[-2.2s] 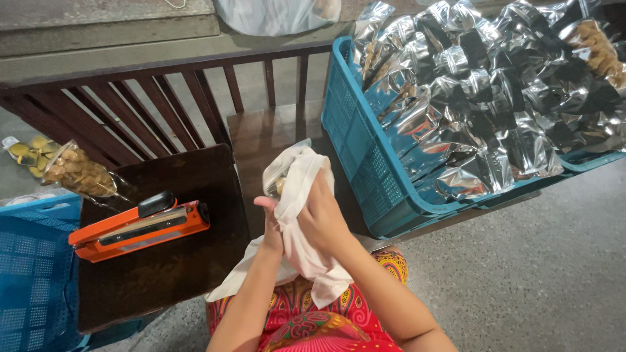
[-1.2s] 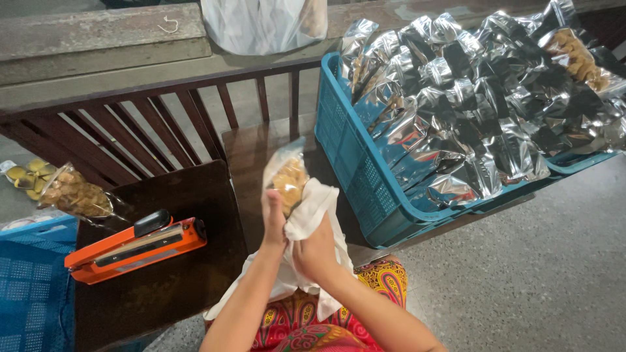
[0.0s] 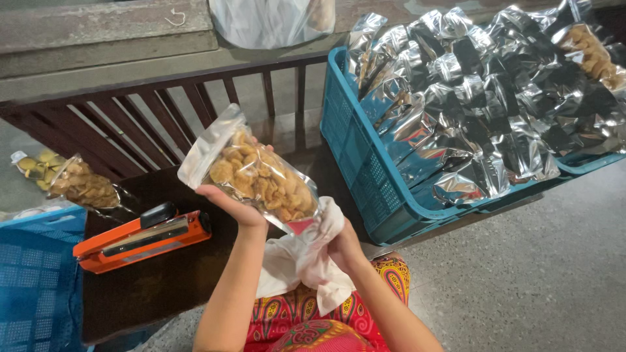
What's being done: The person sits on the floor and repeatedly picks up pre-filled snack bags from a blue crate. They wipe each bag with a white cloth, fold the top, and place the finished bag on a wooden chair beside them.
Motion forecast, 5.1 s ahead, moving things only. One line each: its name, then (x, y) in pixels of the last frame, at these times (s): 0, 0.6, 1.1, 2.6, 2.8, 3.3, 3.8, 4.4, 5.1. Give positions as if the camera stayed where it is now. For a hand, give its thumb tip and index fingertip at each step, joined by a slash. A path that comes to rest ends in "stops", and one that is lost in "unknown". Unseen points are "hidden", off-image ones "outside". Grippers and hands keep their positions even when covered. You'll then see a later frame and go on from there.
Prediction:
white cloth: (308, 254) (307, 259) (309, 257) (324, 275) (324, 274) (324, 276) (321, 274) (323, 279) (326, 279)
clear and silver snack bag: (252, 174) (250, 174) (245, 181) (283, 203) (278, 203) (280, 203) (288, 205) (289, 210) (282, 209)
left hand: (195, 193)/(232, 139) (186, 187)/(227, 144) (186, 193)/(220, 151) (223, 188)/(280, 166) (219, 189)/(276, 165) (220, 188)/(276, 165) (239, 200)/(278, 171) (238, 206)/(276, 178) (224, 203)/(271, 171)
right hand: (331, 220)/(320, 208) (318, 236)/(308, 227) (319, 232)/(317, 230) (335, 228)/(329, 214) (338, 241)/(335, 222) (340, 244)/(332, 223) (333, 231)/(336, 218) (333, 237)/(334, 220) (345, 240)/(343, 229)

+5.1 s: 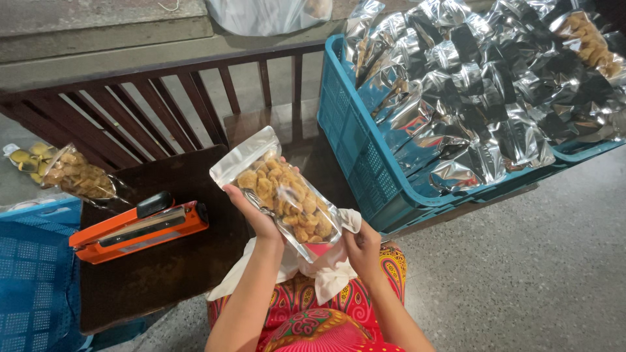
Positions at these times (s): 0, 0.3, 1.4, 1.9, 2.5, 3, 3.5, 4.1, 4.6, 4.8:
white cloth: (325, 266) (326, 270) (338, 251) (338, 251) (339, 245) (354, 243) (343, 255) (329, 252) (313, 240) (309, 240)
clear and silver snack bag: (281, 196) (280, 199) (309, 230) (313, 228) (311, 227) (327, 247) (308, 255) (287, 230) (255, 186) (221, 169)
left hand: (222, 190)/(269, 158) (218, 189)/(272, 158) (315, 185)/(306, 179) (323, 179)/(326, 178) (314, 184)/(311, 180) (327, 194)/(335, 191) (334, 202)/(346, 204) (296, 179)/(311, 183) (240, 167)/(243, 164) (192, 147)/(196, 142)
right hand: (343, 228)/(341, 217) (344, 231)/(342, 220) (340, 188)/(334, 175) (344, 189)/(339, 178) (352, 193)/(348, 171) (342, 203)/(341, 192) (342, 214)/(334, 208) (336, 207)/(330, 197) (336, 186)/(334, 180) (316, 183)/(314, 179)

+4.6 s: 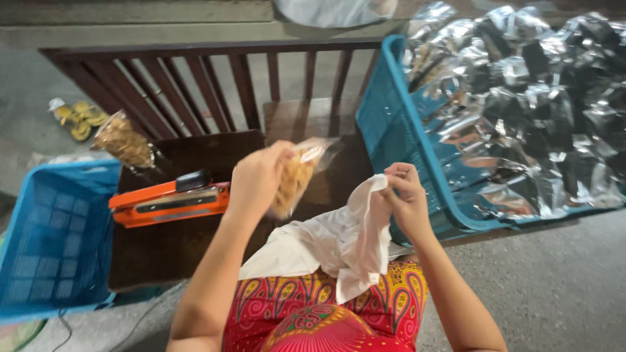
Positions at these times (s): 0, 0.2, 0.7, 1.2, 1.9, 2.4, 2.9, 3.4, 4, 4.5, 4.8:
white cloth: (344, 240) (337, 238) (315, 237) (318, 231) (344, 217) (404, 215) (422, 204) (426, 206) (394, 220) (386, 256) (391, 254)
clear and silver snack bag: (295, 176) (262, 152) (151, 119) (144, 127) (154, 133) stops
clear and silver snack bag: hidden hidden hidden hidden hidden hidden (473, 104) (458, 62) (354, 187) (347, 230) (353, 239)
left hand: (287, 155)/(290, 152) (242, 127)/(246, 122) (117, 104)/(122, 105) (116, 123)/(120, 122) (318, 170)/(319, 159) (470, 226)/(479, 217) (481, 111)/(491, 88) (457, 43)/(452, 47) (357, 132)/(353, 127) (356, 176)/(350, 181) (358, 190)/(354, 180)
right hand: (378, 189)/(376, 183) (354, 182)/(351, 177) (346, 191)/(345, 188) (365, 198)/(362, 193) (405, 196)/(397, 180) (460, 186)/(446, 173) (480, 168)/(468, 154) (480, 170)/(471, 156) (405, 168)/(408, 148) (381, 199)/(377, 178) (385, 196)/(382, 179)

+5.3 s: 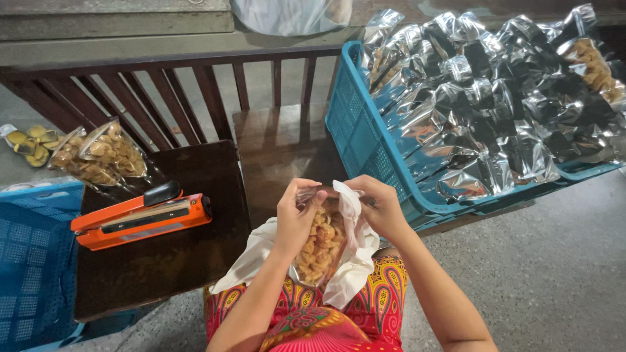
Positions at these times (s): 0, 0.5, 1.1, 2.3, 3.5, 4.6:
white cloth: (354, 249) (348, 251) (346, 254) stops
clear and silver snack bag: (319, 240) (316, 246) (315, 248) (305, 247) (308, 247) (313, 240)
left hand: (325, 192)/(318, 188) (316, 193)/(319, 194) (315, 200)/(319, 194) stops
right hand: (350, 202)/(345, 187) (345, 222)/(335, 195) (338, 210)/(330, 199) (341, 216)/(332, 206) (338, 221)/(329, 205) (323, 210)/(320, 197)

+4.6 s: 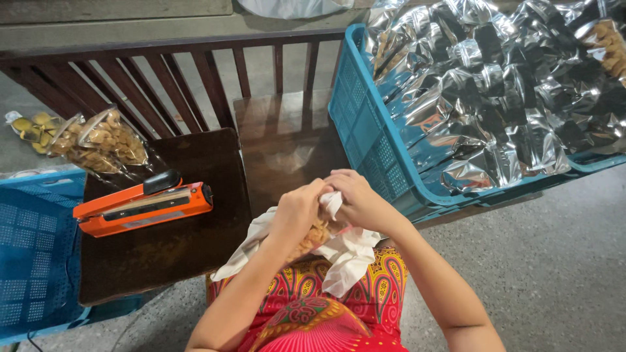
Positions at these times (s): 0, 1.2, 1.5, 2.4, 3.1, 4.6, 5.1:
clear and silver snack bag: (313, 235) (309, 233) (314, 241) (312, 249) (314, 250) (303, 237) (300, 233)
left hand: (320, 193)/(325, 189) (316, 188)/(318, 187) (325, 196)/(328, 194) (328, 198)/(327, 199) (330, 196)/(329, 197) (306, 185)/(306, 186) (298, 178)/(293, 186)
right hand: (324, 204)/(321, 190) (343, 214)/(337, 204) (339, 209)/(334, 200) (335, 209)/(331, 205) (335, 213)/(330, 206) (345, 217)/(342, 213) (339, 214)/(333, 205)

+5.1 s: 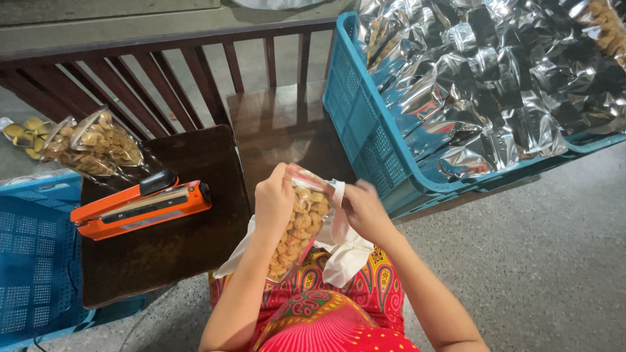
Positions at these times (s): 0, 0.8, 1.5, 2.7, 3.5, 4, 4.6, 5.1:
white cloth: (342, 244) (336, 225) (335, 228) (330, 217) (315, 214) (319, 212) (318, 210) (321, 214)
clear and silver snack bag: (298, 223) (311, 196) (310, 196) (313, 171) (316, 154) (317, 157) (303, 148) (293, 146)
left hand: (293, 167)/(289, 176) (311, 196)/(296, 163) (283, 207)/(314, 190) (292, 185)/(309, 149) (300, 167)/(307, 137) (297, 167)/(308, 136) (293, 152)/(293, 124) (269, 153)/(287, 140)
right hand: (337, 202)/(330, 193) (344, 199)/(327, 185) (329, 189)/(326, 160) (325, 181)/(332, 149) (315, 184)/(318, 152) (311, 204)/(324, 172) (310, 200)/(323, 172) (308, 206)/(332, 166)

